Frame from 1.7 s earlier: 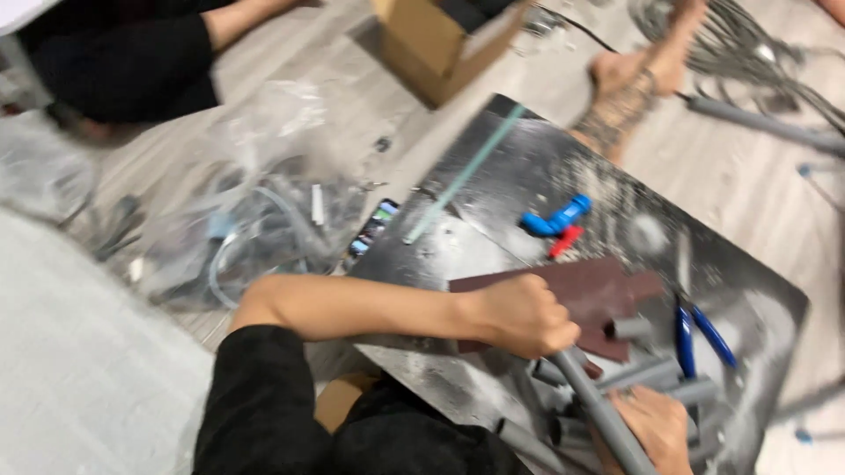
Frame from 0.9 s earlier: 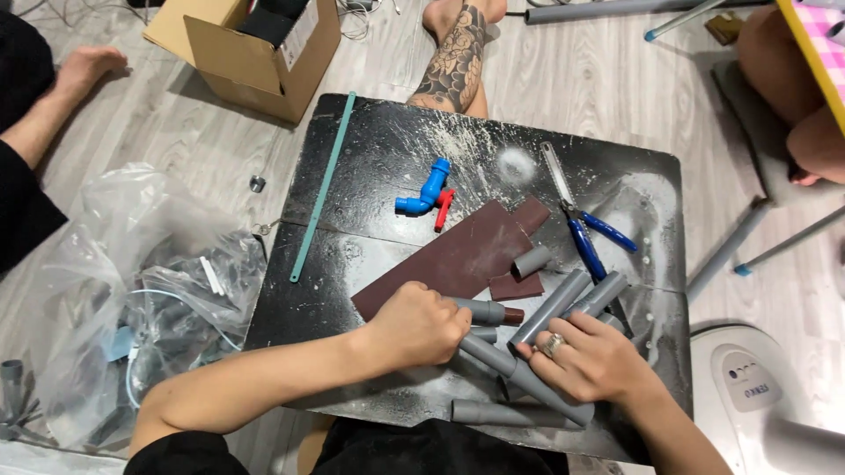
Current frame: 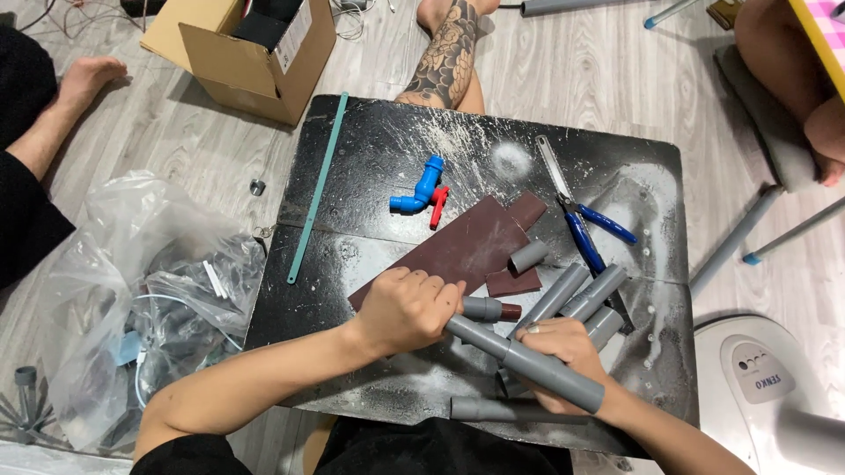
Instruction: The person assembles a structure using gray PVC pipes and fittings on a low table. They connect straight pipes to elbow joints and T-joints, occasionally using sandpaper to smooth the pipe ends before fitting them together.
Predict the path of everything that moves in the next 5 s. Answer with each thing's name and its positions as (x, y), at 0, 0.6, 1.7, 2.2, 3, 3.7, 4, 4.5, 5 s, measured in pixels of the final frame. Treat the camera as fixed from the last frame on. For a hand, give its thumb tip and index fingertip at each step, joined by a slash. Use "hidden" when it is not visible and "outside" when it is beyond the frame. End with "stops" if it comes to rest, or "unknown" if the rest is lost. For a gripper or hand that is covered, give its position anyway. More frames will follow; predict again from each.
gray straight PVC pipe: (469, 332) (480, 349) (477, 339) (478, 333) (501, 247) (525, 177) (570, 231) (584, 254) (590, 228)
gray PVC T-joint: (554, 375) (559, 397) (552, 386) (549, 378) (562, 324) (553, 231) (582, 282) (600, 303) (605, 285)
left hand: (454, 285)/(447, 289) (477, 323)/(455, 323) (464, 314)/(458, 311) (469, 308)/(461, 301) (451, 237)/(451, 193) (362, 42)/(368, 52) (400, 66)/(406, 61) (357, 88)/(363, 75) (355, 21)/(358, 7)
right hand: (512, 368)/(512, 368) (520, 345)/(550, 359) (512, 346)/(542, 356) (519, 349)/(535, 347) (545, 279)/(564, 296) (548, 201)/(557, 219) (580, 258)/(584, 269) (585, 285)/(592, 298) (588, 263)/(595, 267)

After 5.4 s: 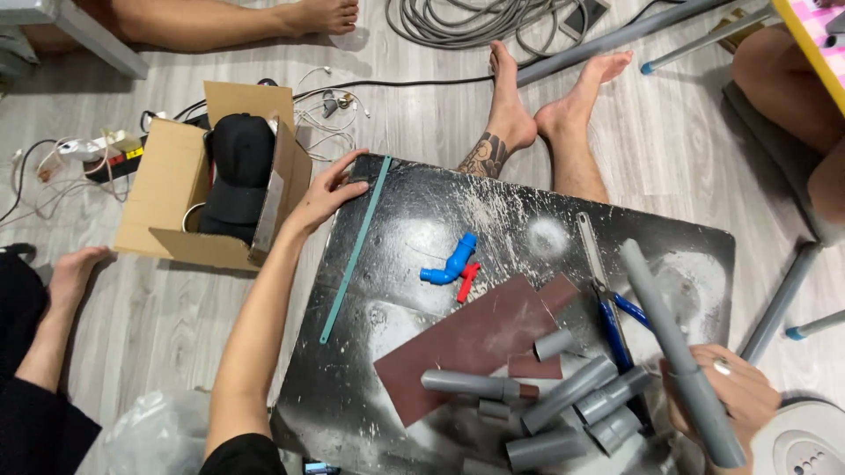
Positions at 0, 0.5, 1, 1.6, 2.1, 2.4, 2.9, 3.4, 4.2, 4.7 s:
gray straight PVC pipe: (654, 301) (666, 345) (641, 382) (644, 363) (610, 374) (733, 339) outside outside (767, 453) outside
gray PVC T-joint: (706, 417) (743, 463) outside (731, 463) (683, 467) (621, 421) (601, 446) (587, 461) (617, 447) (599, 459)
left hand: (357, 177)/(362, 152) (329, 267)/(324, 228) (336, 294)/(319, 259) (331, 287)/(313, 255) (367, 341)/(347, 334) (514, 463)/(516, 443) outside/(541, 444) outside outside/(535, 455) outside/(543, 462)
right hand: (650, 361)/(654, 368) (680, 414)/(681, 416) (687, 447)/outside (667, 424)/outside (613, 458)/(655, 464) (633, 451)/(631, 402) (584, 467)/(594, 429) outside/(568, 443) (625, 459)/(603, 428) (661, 471)/(592, 415)

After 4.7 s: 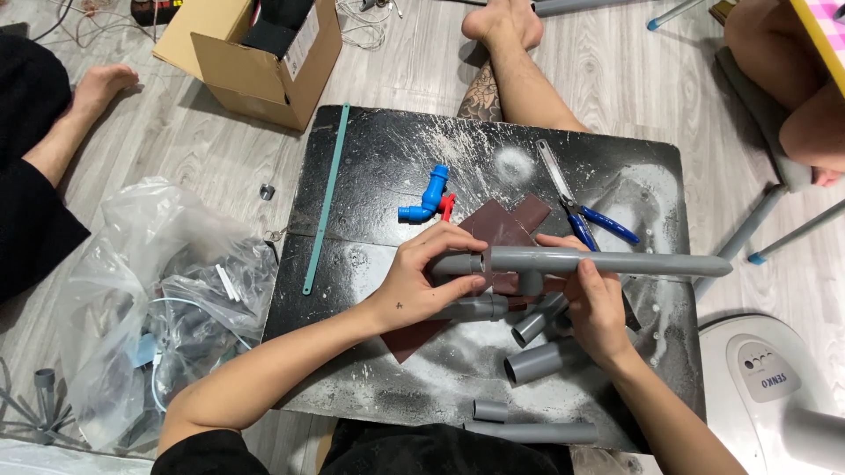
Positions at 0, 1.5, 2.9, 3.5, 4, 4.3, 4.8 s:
gray straight PVC pipe: (656, 265) (681, 256) (675, 215) (648, 270) (640, 278) (641, 275) (666, 247)
gray PVC T-joint: (533, 261) (555, 251) (576, 256) (524, 267) (519, 271) (521, 270) (550, 262)
gray PVC elbow joint: (454, 265) (450, 259) (431, 255) (447, 266) stops
left hand: (483, 280)/(484, 247) (477, 273)/(476, 240) (467, 251)/(470, 253) (478, 277)/(475, 253) (484, 285)/(479, 257) (484, 284)/(480, 255) (475, 277)/(473, 252)
right hand: (582, 259)/(536, 233) (605, 256)/(579, 235) (629, 228)/(585, 231) (546, 281)/(548, 251) (534, 290)/(541, 256) (542, 283)/(543, 257) (581, 258)/(573, 238)

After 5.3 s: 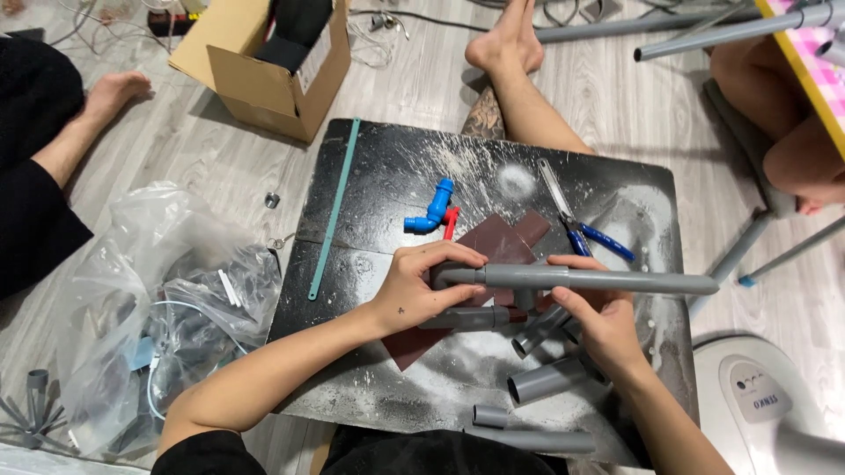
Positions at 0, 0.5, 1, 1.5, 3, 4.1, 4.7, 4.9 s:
gray straight PVC pipe: (643, 281) (635, 268) (630, 266) (639, 266) (637, 261) (629, 280) (621, 270) (622, 264)
gray PVC T-joint: (527, 277) (524, 266) (523, 264) (529, 264) (528, 261) (519, 260) (508, 263) (510, 261)
gray PVC elbow joint: (453, 276) (451, 270) (451, 268) (453, 266) (450, 265) (447, 253) (445, 262) (446, 263)
left hand: (481, 287)/(482, 266) (474, 285)/(478, 261) (474, 285)/(478, 259) (478, 284)/(479, 260) (474, 281)/(477, 258) (483, 277)/(479, 240) (486, 283)/(485, 252) (484, 278)/(483, 250)
right hand: (554, 288)/(554, 257) (549, 283)/(546, 251) (548, 280)/(545, 249) (555, 278)/(552, 248) (556, 274)/(550, 245) (573, 275)/(548, 242) (567, 270)/(550, 244) (570, 265)/(559, 247)

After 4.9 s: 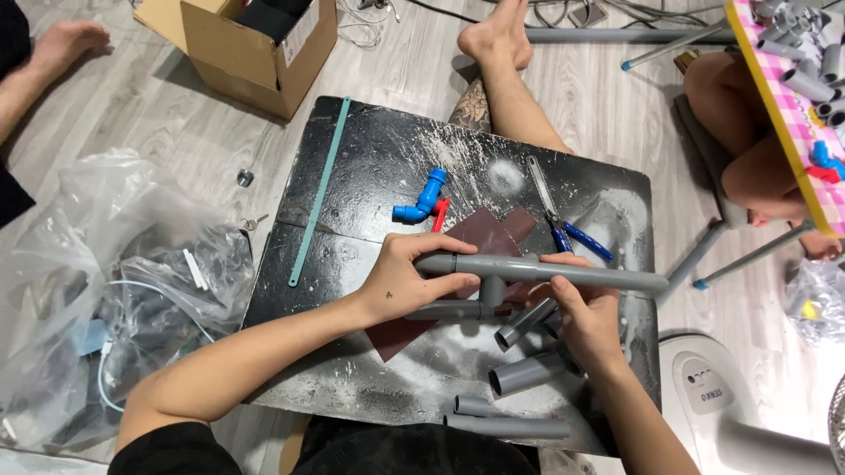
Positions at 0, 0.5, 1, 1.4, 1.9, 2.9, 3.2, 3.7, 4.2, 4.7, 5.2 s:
gray straight PVC pipe: (602, 277) (599, 278) (584, 267) (587, 291) (587, 298) (583, 298) (583, 297) (582, 292) (572, 301) (586, 294) (548, 299)
gray PVC T-joint: (496, 267) (497, 271) (492, 264) (501, 284) (502, 287) (498, 287) (494, 284) (500, 276) (497, 279) (501, 272) (501, 272)
gray PVC elbow joint: (434, 264) (434, 268) (429, 264) (443, 281) (441, 279) (439, 274) (439, 273) (439, 268) (439, 268) (452, 274) (457, 285)
left hand: (472, 282)/(473, 253) (473, 287)/(471, 257) (467, 277)/(468, 249) (478, 292)/(478, 269) (479, 295)/(478, 270) (475, 293)/(477, 266) (473, 291)/(474, 266) (467, 284)/(467, 256) (468, 282)/(469, 259) (474, 288)/(481, 267) (481, 297)/(485, 281)
right hand: (554, 274)/(542, 255) (561, 279)/(544, 260) (529, 303)/(524, 307) (526, 288)/(521, 263) (528, 296)/(522, 265) (519, 298)/(517, 270) (520, 295)/(516, 268) (522, 289)/(522, 263) (505, 295)/(509, 269) (530, 298)/(520, 258) (520, 300)/(501, 281)

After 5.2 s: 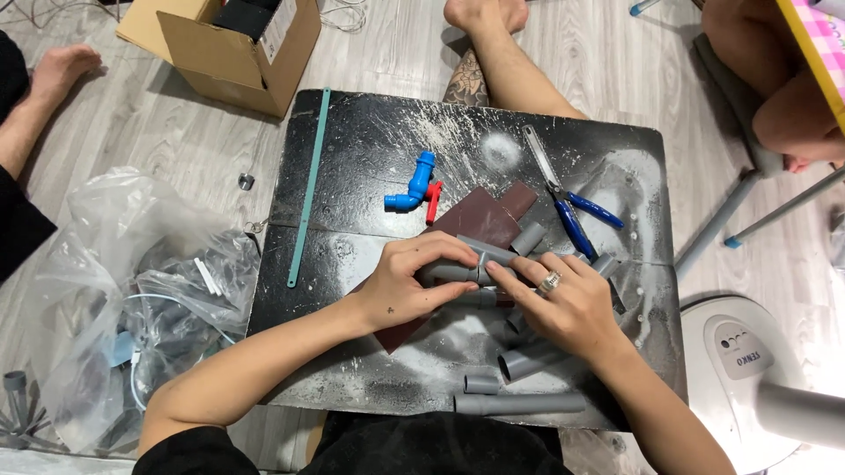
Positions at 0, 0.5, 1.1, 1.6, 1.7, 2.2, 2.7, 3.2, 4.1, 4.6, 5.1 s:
gray straight PVC pipe: (544, 277) (545, 278) (543, 280) (544, 284) (545, 286) (543, 279) (560, 275) (537, 268) (597, 229) (590, 203) (590, 203)
gray PVC T-joint: (488, 253) (488, 253) (488, 253) (488, 253) (488, 253) (488, 253) (488, 253) (488, 253) (488, 253) (523, 246) (519, 253)
gray PVC elbow joint: (446, 272) (447, 275) (447, 276) (447, 279) (447, 279) (441, 272) (427, 223) (434, 239) (456, 239) (447, 252) (441, 253)
left hand: (474, 281)/(475, 265) (472, 284)/(475, 271) (473, 286)/(476, 270) (473, 288)/(476, 273) (474, 289)/(478, 273) (471, 283)/(472, 264) (429, 226)/(436, 177) (460, 266)/(429, 174) (479, 257)/(487, 234) (466, 265)/(465, 232) (466, 267)/(469, 241)
right hand: (515, 281)/(492, 263) (509, 279)/(497, 265) (507, 277)/(494, 262) (500, 283)/(493, 265) (501, 283)/(494, 266) (530, 275)/(509, 267) (542, 276)/(554, 255) (527, 264)/(513, 249) (495, 269)/(514, 239) (539, 254)/(543, 228) (539, 256)/(538, 238)

